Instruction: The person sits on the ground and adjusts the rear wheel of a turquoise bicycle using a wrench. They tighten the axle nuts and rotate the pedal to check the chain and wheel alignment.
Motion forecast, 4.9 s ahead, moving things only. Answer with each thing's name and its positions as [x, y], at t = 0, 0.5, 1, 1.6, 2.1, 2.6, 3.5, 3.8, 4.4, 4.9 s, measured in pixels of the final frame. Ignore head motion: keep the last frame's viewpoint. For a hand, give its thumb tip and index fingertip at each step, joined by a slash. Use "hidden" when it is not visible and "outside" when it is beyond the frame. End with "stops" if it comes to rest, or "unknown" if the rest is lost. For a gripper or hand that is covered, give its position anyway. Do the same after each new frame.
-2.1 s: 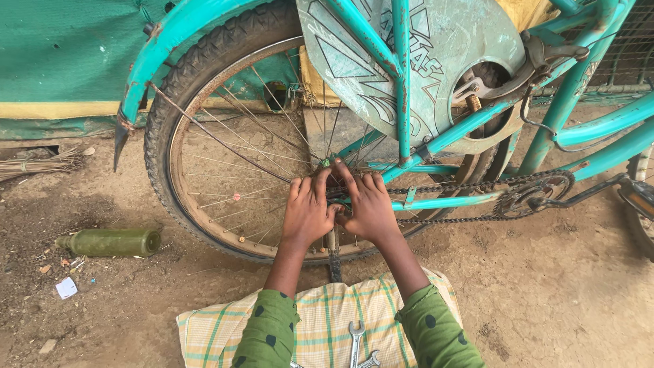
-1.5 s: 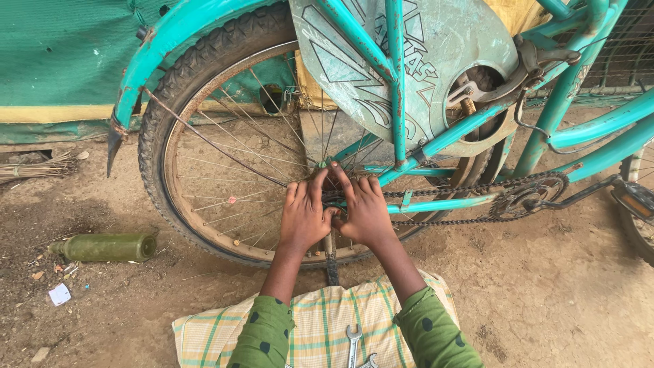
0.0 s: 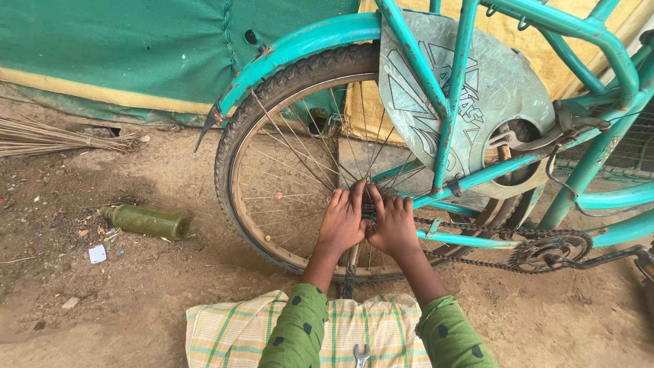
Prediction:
left hand: [367, 222]/[361, 178] [363, 226]/[361, 180] [357, 242]/[357, 188] [353, 238]/[361, 188] [360, 230]/[362, 189] [361, 236]/[359, 194] [356, 252]/[356, 208] [352, 250]/[355, 209] [350, 245]/[351, 217] [356, 244]/[356, 215]
right hand: [367, 224]/[377, 184] [363, 229]/[380, 188] [364, 235]/[376, 187] [367, 237]/[380, 183] [366, 239]/[378, 190] [366, 243]/[379, 198] [358, 200]/[363, 198] [355, 201]/[361, 196] [361, 206]/[367, 197] [364, 215]/[366, 201]

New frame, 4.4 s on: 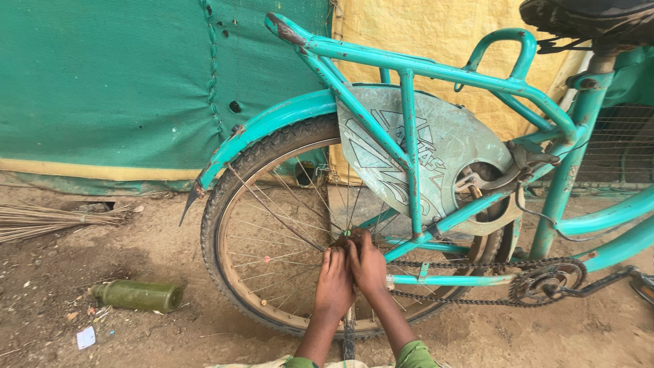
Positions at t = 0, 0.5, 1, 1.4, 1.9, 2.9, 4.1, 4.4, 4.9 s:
right hand: [350, 241]/[356, 231] [353, 250]/[354, 235] [352, 254]/[354, 233] stops

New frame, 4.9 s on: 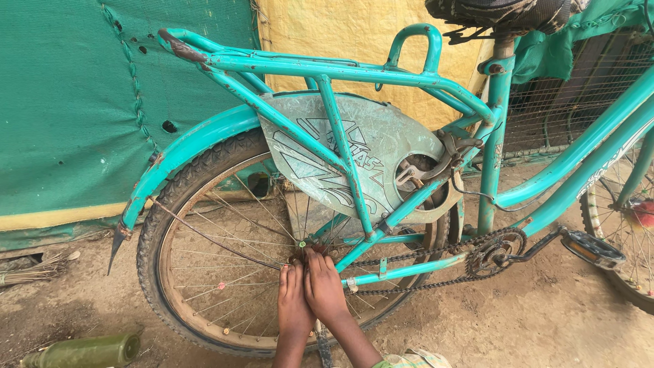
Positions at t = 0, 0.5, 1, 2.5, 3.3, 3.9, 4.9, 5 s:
left hand: [311, 293]/[303, 265] [312, 291]/[305, 265] [316, 291]/[306, 260] [321, 293]/[305, 265] [322, 293]/[307, 267] [326, 293]/[307, 266] stops
right hand: [308, 272]/[309, 250] [305, 268]/[309, 248] [308, 251]/[309, 249] [308, 257]/[316, 231] [307, 260]/[311, 253] [307, 263]/[314, 259] stops

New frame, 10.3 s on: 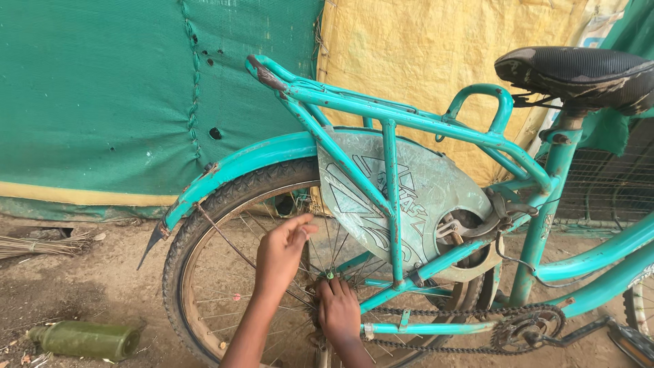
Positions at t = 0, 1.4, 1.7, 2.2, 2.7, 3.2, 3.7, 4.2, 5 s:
left hand: [304, 228]/[311, 214] [322, 209]/[329, 205] [324, 206]/[327, 202] [318, 209]/[326, 201] [321, 231]/[321, 200] [307, 235]/[313, 201] [311, 241]/[334, 237] [304, 246]/[323, 208] [318, 253]/[329, 259]

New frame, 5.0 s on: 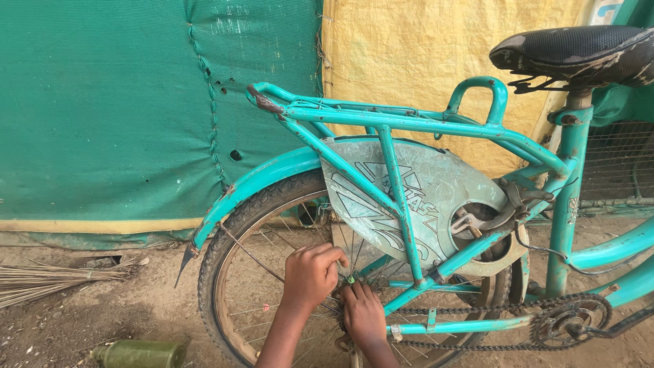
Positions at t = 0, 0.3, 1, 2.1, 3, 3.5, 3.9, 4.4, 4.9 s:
left hand: [330, 257]/[342, 263] [327, 279]/[332, 266] [339, 295]/[335, 291] [343, 294]/[339, 286] [338, 266]/[333, 263] [336, 264]/[330, 263] [336, 265]/[330, 264] [338, 272]/[333, 265] [339, 279]/[333, 271]
right hand: [347, 304]/[345, 296] [348, 303]/[345, 293] [342, 299]/[343, 285] [348, 297]/[346, 281] [341, 271]/[341, 261] [339, 271]/[340, 260] [340, 271]/[341, 262] [341, 275]/[340, 264] [343, 282]/[342, 270]

